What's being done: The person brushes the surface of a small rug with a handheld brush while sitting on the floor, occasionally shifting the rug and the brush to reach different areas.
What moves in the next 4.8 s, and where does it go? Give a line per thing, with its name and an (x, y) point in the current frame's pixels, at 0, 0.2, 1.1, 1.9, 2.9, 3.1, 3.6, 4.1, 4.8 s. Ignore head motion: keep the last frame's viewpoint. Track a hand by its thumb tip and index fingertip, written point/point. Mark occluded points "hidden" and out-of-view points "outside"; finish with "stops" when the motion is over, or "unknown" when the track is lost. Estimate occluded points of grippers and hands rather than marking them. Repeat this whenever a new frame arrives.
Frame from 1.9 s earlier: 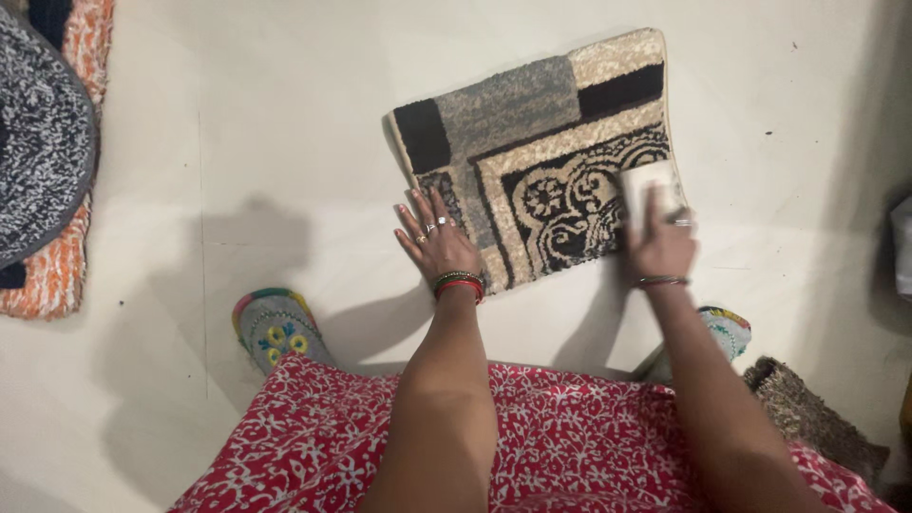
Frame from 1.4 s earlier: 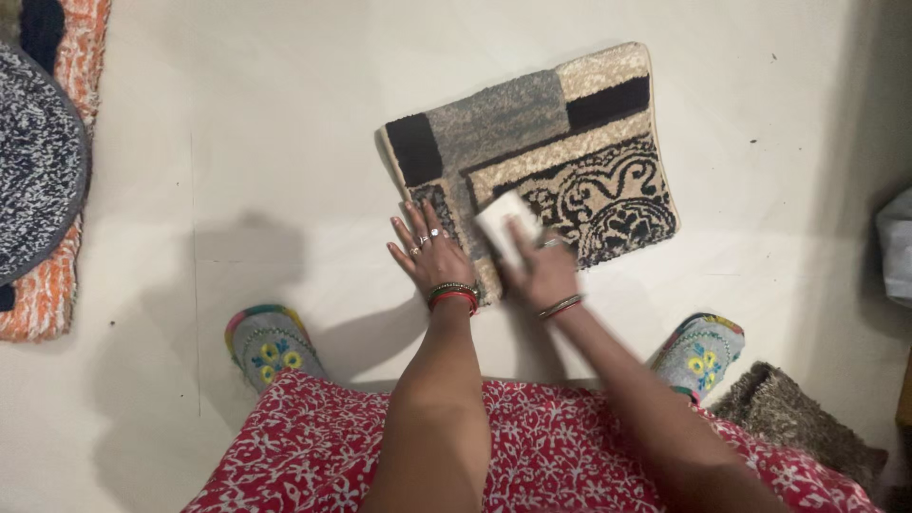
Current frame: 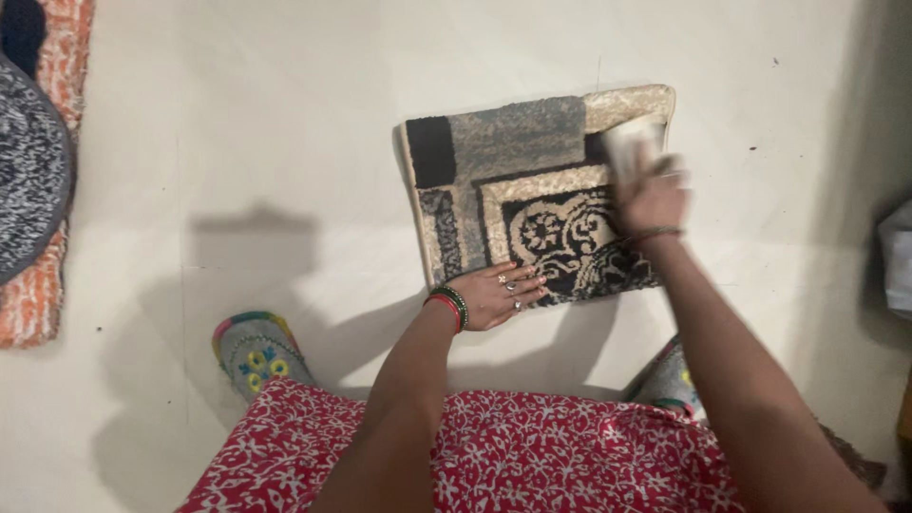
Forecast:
white handheld scrub brush: (636, 151) (719, 128) (514, 151) (442, 239) (476, 110) (510, 74) (541, 109) (527, 206) (543, 195)
right hand: (615, 164)/(641, 138) (687, 134)/(730, 104) (512, 183)/(532, 169) (473, 244)/(423, 230) (478, 143)/(463, 101) (501, 102)/(507, 55) (534, 148)/(530, 102) (538, 225)/(519, 195) (542, 215)/(550, 171)

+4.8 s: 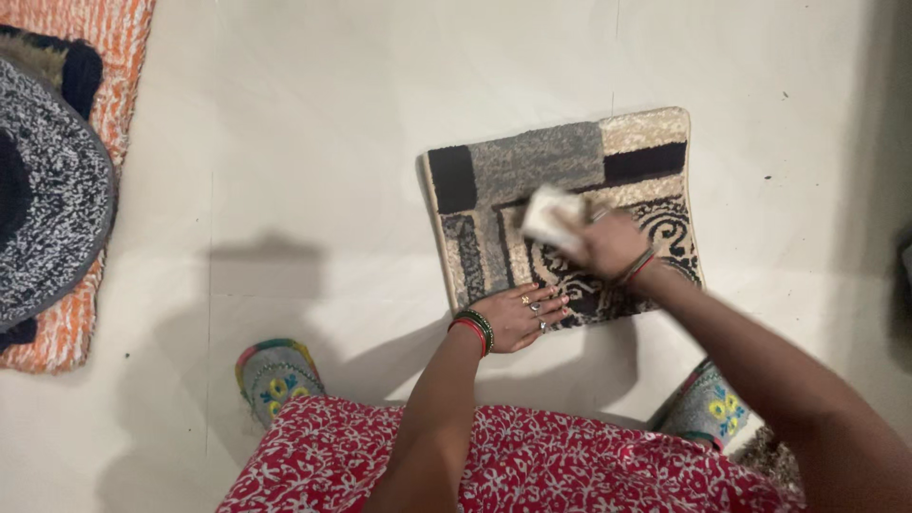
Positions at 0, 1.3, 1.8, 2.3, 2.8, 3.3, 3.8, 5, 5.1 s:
white handheld scrub brush: (556, 221) (677, 155) (645, 164) (678, 175) (540, 243) (676, 208) (551, 254) (717, 221) (713, 223)
left hand: (536, 331)/(563, 308) (447, 211)/(448, 175) (483, 181)/(483, 137) (485, 184)/(479, 135) (485, 181)/(479, 131) (507, 253)/(485, 222) (510, 277)/(495, 229) (505, 264)/(487, 221) (509, 254)/(478, 222)
right hand: (556, 241)/(562, 199) (652, 171)/(691, 136) (615, 174)/(650, 137) (649, 187)/(680, 142) (533, 250)/(551, 243) (650, 227)/(677, 187) (541, 281)/(553, 239) (689, 237)/(724, 199) (686, 237)/(721, 202)

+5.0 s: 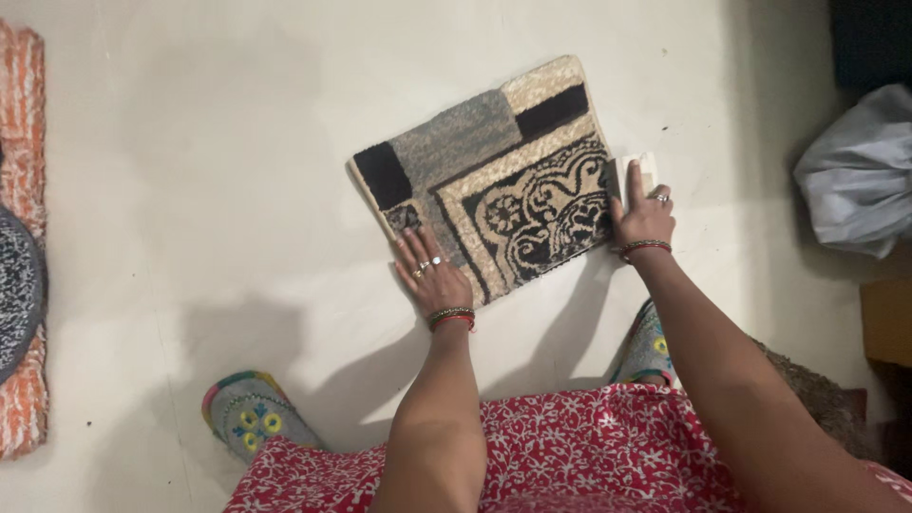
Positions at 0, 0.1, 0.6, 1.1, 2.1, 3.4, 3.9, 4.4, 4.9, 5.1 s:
folded black, beige and grey patterned rug: (489, 187) (489, 187) (489, 176) outside (449, 238) (418, 207) stops
white handheld scrub brush: (634, 182) (632, 185) (631, 249) (898, 471) (742, 408) (333, 119) (373, 278) (351, 184) (411, 65) (402, 85)
left hand: (446, 264)/(418, 227) (446, 254)/(408, 230) (417, 179)/(399, 177) (599, 108)/(575, 100) (438, 347)/(401, 297) (459, 373)/(485, 335) stops
right hand: (613, 202)/(636, 161) (611, 203)/(635, 164) (638, 295)/(616, 232) outside/(892, 409) (751, 461)/(732, 336) (355, 156)/(336, 107) (406, 282)/(362, 292) (379, 223)/(363, 178) (409, 83)/(411, 43) (412, 124)/(413, 75)

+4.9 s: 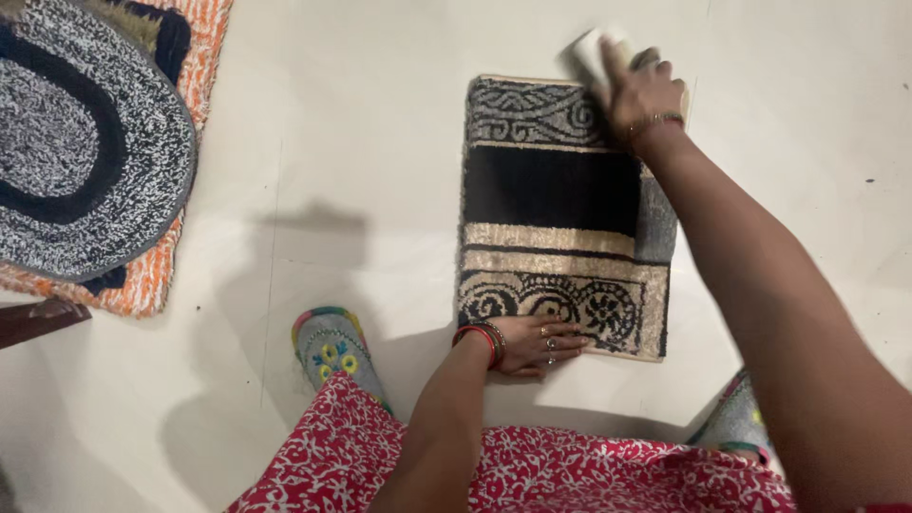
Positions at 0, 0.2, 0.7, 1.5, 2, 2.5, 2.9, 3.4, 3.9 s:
white handheld scrub brush: (598, 63) (583, 83) (561, 105) (639, 85) (612, 313) (691, 37) (592, 269) (629, 65) (607, 174)
left hand: (547, 376)/(583, 350) (545, 375)/(583, 348) (545, 373)/(583, 348) (548, 378)/(585, 352) (553, 378)/(588, 352) (550, 376)/(584, 348) (556, 374)/(588, 344) (556, 372)/(590, 342) (569, 226)/(590, 194)
right hand: (590, 82)/(606, 39) (581, 124)/(597, 74) (564, 137)/(557, 92) (635, 111)/(650, 66) (630, 337)/(585, 311) (670, 56)/(705, 13) (608, 300)/(579, 265) (612, 98)/(636, 46) (599, 205)/(641, 151)

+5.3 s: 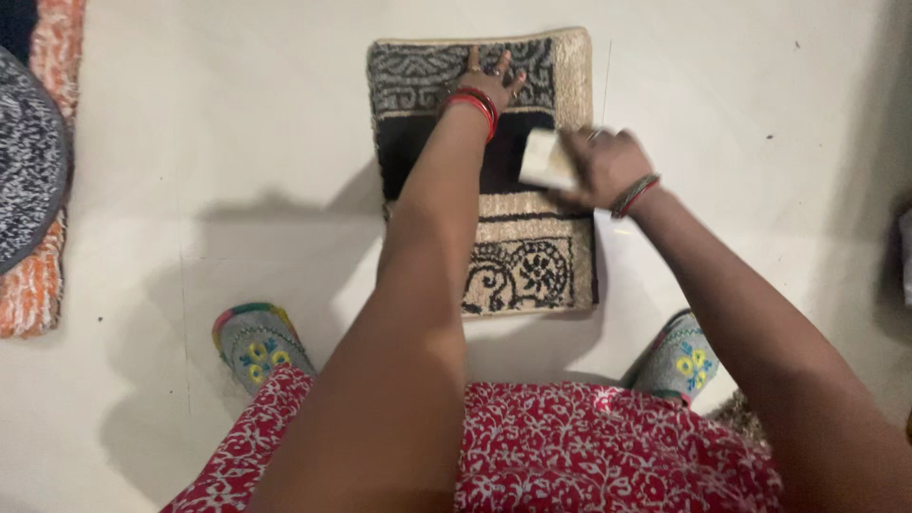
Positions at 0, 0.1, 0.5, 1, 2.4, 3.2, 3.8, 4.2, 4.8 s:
white handheld scrub brush: (553, 161) (547, 234) (568, 162) (563, 328) (483, 173) (397, 198) (565, 148) (559, 148) (535, 57)
left hand: (486, 92)/(529, 74) (474, 113)/(528, 74) (480, 92)/(534, 74) (482, 104)/(532, 76) (468, 96)/(527, 70) (469, 92)/(521, 51) (475, 266)/(477, 194) (465, 287)/(485, 250) (461, 290)/(486, 264)
right hand: (550, 194)/(568, 132) (568, 271)/(558, 207) (567, 199)/(588, 143) (581, 346)/(549, 291) (454, 213)/(464, 183) (440, 244)/(452, 214) (552, 174)/(583, 114) (539, 172)/(575, 112) (510, 91)/(534, 25)

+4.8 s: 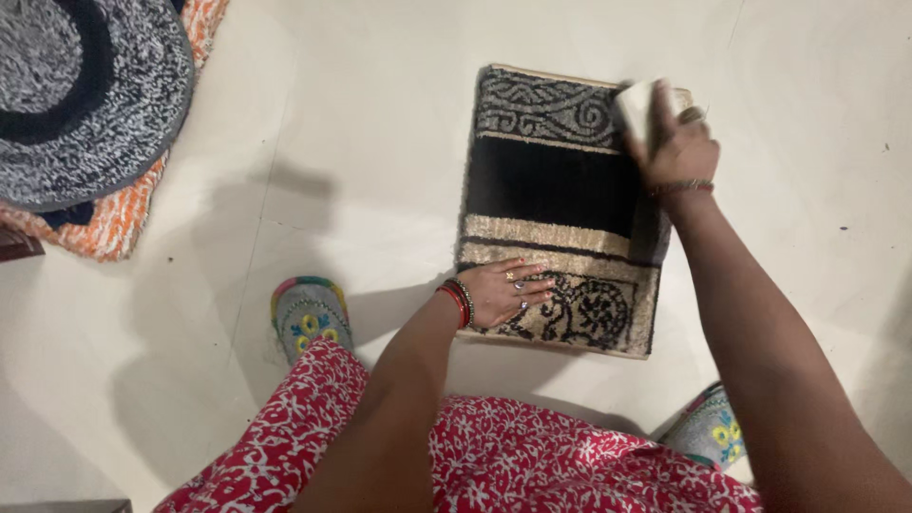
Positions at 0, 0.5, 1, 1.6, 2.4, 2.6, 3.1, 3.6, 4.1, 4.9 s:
folded black, beige and grey patterned rug: (570, 209) (570, 209) (570, 209) (570, 209) (570, 209) (570, 209) (570, 209) (605, 210) (589, 180) (566, 263)
white handheld scrub brush: (648, 113) (503, 184) (461, 206) (501, 166) (568, 138) (570, 239) (652, 143) (832, 435) outside outside
left hand: (519, 311)/(549, 292) (521, 307)/(550, 290) (523, 305)/(552, 290) (526, 305)/(557, 287) (525, 301)/(555, 284) (525, 303)/(556, 287) (528, 301)/(557, 287) (560, 342)/(586, 281) (605, 269)/(600, 257) (485, 279)/(486, 261)
right hand: (616, 137)/(654, 85) (512, 219)/(494, 165) (466, 230)/(451, 177) (501, 200)/(502, 144) (558, 175)/(579, 122) (570, 264)/(558, 213) (631, 178)/(668, 120) (802, 489)/(820, 375) outside outside

